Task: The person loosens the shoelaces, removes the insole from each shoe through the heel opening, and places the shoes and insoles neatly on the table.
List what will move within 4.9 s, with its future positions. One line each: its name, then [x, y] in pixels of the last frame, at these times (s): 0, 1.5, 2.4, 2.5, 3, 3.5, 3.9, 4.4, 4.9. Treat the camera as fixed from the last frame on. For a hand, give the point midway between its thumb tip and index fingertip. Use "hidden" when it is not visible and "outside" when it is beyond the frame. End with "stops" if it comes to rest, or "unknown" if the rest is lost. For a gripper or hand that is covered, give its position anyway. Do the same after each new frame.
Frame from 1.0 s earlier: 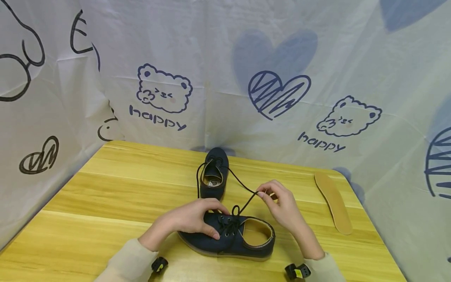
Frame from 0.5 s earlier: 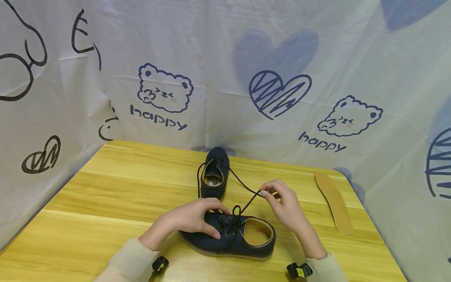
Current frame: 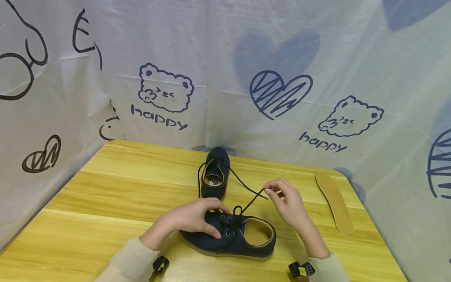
black shoelace: [240, 215] [245, 217] [237, 222] [237, 222] [237, 222] [231, 223] [235, 223] [240, 227] [238, 232]
right hand: [262, 186] [279, 182] [271, 190] [269, 188] [240, 204] [230, 220] [239, 220] [264, 238] [280, 251]

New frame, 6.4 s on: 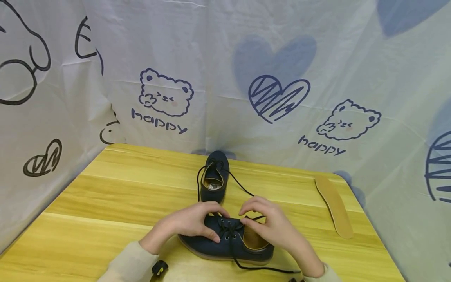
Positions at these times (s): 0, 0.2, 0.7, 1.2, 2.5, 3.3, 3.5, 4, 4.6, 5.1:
right hand: [238, 214] [233, 220] [231, 224] [231, 222] [228, 221] [229, 217] [230, 212] [231, 211] [228, 221] [229, 221]

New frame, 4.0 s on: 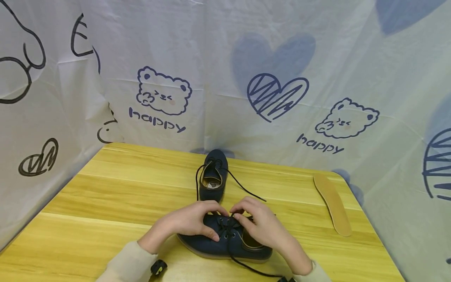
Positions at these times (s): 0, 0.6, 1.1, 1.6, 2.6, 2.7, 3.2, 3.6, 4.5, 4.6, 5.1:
right hand: [230, 210] [226, 220] [228, 220] [230, 215] [236, 205] [235, 205] [228, 215] [227, 220] [233, 210] [235, 208] [242, 201]

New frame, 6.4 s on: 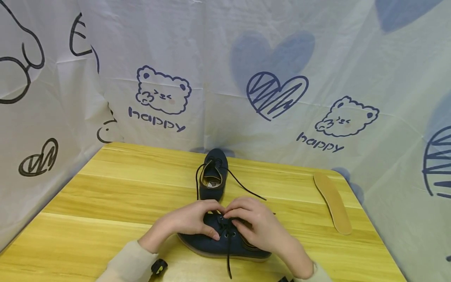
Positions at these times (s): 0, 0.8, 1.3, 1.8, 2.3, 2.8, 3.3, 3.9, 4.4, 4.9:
right hand: [227, 215] [227, 220] [229, 217] [235, 209] [241, 207] [238, 205] [230, 218] [230, 223] [230, 220] [235, 212]

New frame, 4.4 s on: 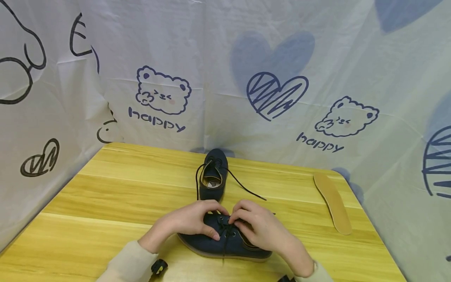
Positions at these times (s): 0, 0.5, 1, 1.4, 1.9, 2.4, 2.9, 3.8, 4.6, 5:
navy canvas shoe: [225, 238] [225, 238] [225, 238] [225, 238] [225, 238] [225, 238] [225, 238] [209, 234] [179, 217] [179, 216]
black shoelace: [228, 225] [231, 222] [235, 219] [238, 217] [239, 217] [241, 216] [187, 197] stops
left hand: [224, 222] [224, 221] [224, 221] [224, 221] [224, 221] [224, 222] [219, 227] [196, 216] [175, 210] [173, 207]
right hand: [230, 219] [235, 212] [243, 203] [249, 200] [253, 203] [252, 202] [248, 214] [227, 218] [191, 210] [189, 207]

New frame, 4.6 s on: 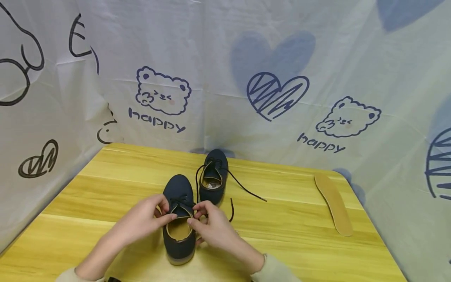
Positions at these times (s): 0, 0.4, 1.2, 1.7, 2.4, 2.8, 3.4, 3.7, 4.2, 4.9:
navy canvas shoe: [179, 219] [178, 218] [178, 217] [178, 218] [178, 218] [178, 218] [178, 218] [180, 218] [194, 228] [221, 234]
left hand: [175, 211] [173, 208] [157, 209] [158, 210] [167, 195] [173, 176] [186, 180] [184, 181] [179, 196] [191, 219]
right hand: [191, 211] [188, 209] [206, 210] [202, 210] [191, 211] [177, 234] [176, 239] [182, 239] [217, 240] [260, 230]

